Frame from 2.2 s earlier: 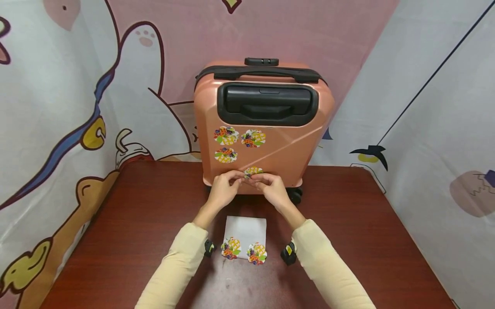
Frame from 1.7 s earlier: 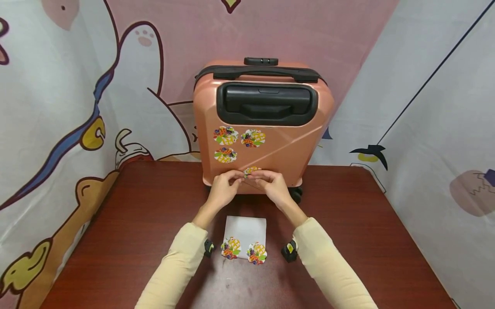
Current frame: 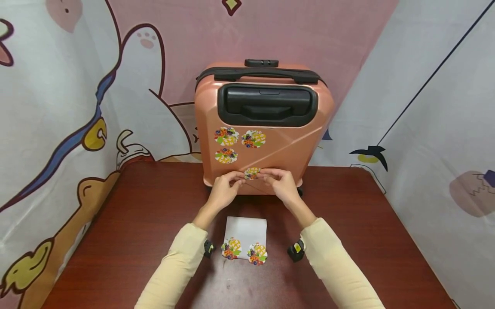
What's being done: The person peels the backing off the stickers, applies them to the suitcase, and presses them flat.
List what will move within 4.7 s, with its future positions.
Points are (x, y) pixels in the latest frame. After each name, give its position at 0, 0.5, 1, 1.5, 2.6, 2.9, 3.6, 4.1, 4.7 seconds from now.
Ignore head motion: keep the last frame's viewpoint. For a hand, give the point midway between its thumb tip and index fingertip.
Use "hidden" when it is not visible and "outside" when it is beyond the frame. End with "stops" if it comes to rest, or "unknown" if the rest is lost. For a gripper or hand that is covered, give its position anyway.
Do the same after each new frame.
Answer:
white sticker backing paper: (245, 239) (245, 239) (245, 239) (245, 239) (245, 239) (246, 237) (246, 233) (246, 230) (246, 227)
colorful fruit sticker: (258, 254) (258, 254) (258, 254) (258, 254) (258, 254) (258, 254) (258, 246) (259, 241) (259, 236)
colorful fruit sticker: (231, 249) (231, 249) (231, 249) (231, 249) (231, 249) (231, 249) (233, 242) (234, 238) (234, 234)
left hand: (249, 178) (249, 179) (249, 181) (244, 187) (229, 229) (230, 239) (233, 235) (234, 231) (235, 226)
right hand: (266, 174) (268, 177) (269, 177) (271, 187) (273, 237) (271, 242) (267, 237) (266, 233) (266, 230)

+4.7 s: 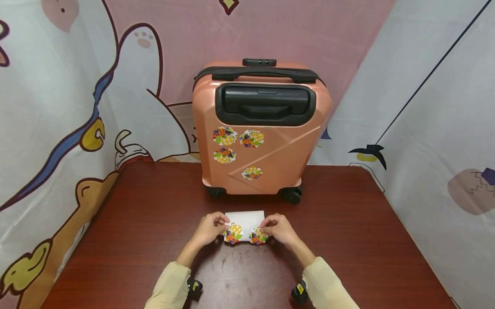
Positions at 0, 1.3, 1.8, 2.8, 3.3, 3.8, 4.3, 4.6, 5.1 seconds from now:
colorful fruit sticker: (258, 236) (261, 233) (259, 225) (257, 208) (265, 187) (271, 172) (277, 164) stops
left hand: (234, 226) (228, 224) (238, 216) (253, 208) (261, 188) (267, 173) (273, 164) stops
right hand: (265, 230) (271, 228) (269, 219) (269, 204) (277, 184) (285, 170) (291, 161) stops

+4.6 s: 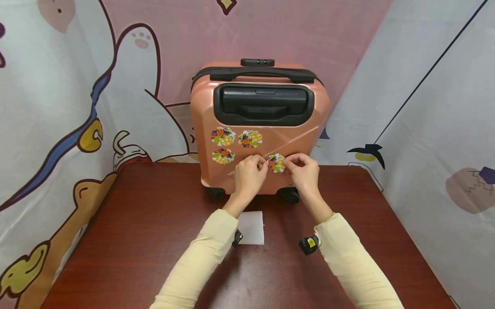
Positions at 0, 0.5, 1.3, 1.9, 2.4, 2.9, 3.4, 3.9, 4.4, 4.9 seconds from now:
right hand: (290, 160) (290, 159) (291, 160) (284, 167) (282, 158) (280, 167) (281, 161) (284, 155) (283, 165) (288, 164)

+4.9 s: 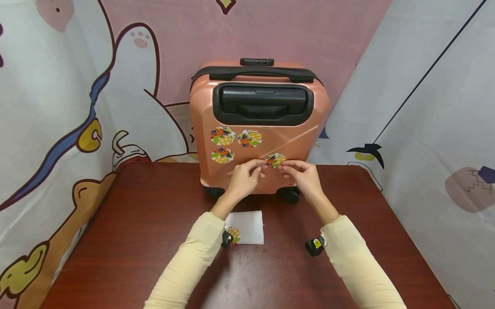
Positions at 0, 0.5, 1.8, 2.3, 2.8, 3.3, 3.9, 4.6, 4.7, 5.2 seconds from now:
left hand: (269, 165) (270, 165) (262, 173) (250, 189) (236, 204) (226, 223) (228, 232) (231, 229) (231, 229) (233, 224)
right hand: (288, 164) (290, 158) (291, 170) (284, 191) (276, 210) (270, 224) (266, 230) (267, 229) (268, 228) (270, 224)

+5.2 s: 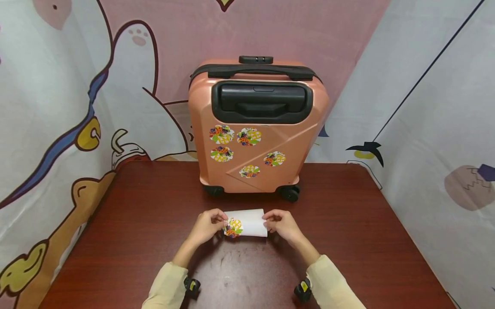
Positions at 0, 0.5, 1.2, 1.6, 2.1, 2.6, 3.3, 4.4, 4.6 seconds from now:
colorful fruit sticker: (233, 227) (235, 223) (238, 222) (245, 227) (246, 229) (246, 229) (251, 228) (257, 219) (257, 216)
left hand: (232, 223) (234, 217) (239, 216) (247, 221) (249, 221) (249, 221) (241, 220) (246, 216) (251, 215)
right hand: (269, 223) (271, 217) (272, 210) (260, 217) (258, 223) (258, 224) (263, 225) (269, 215) (269, 213)

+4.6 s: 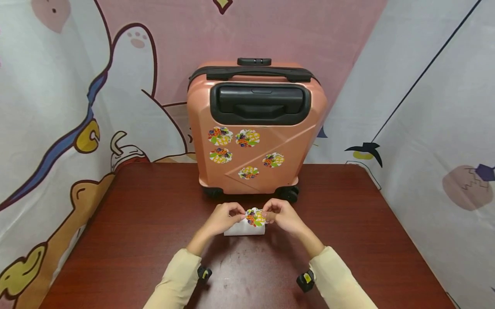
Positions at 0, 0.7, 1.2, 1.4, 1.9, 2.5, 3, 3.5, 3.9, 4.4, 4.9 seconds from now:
colorful fruit sticker: (256, 217) (260, 202) (265, 186) (267, 183) (270, 179) stops
left hand: (250, 216) (257, 200) (261, 184) (264, 180) (266, 177) (266, 175) (266, 176) (267, 181) stops
right hand: (268, 214) (273, 201) (278, 186) (280, 182) (283, 177) (283, 176) (284, 176) (278, 179) (276, 175) (273, 183) (270, 177)

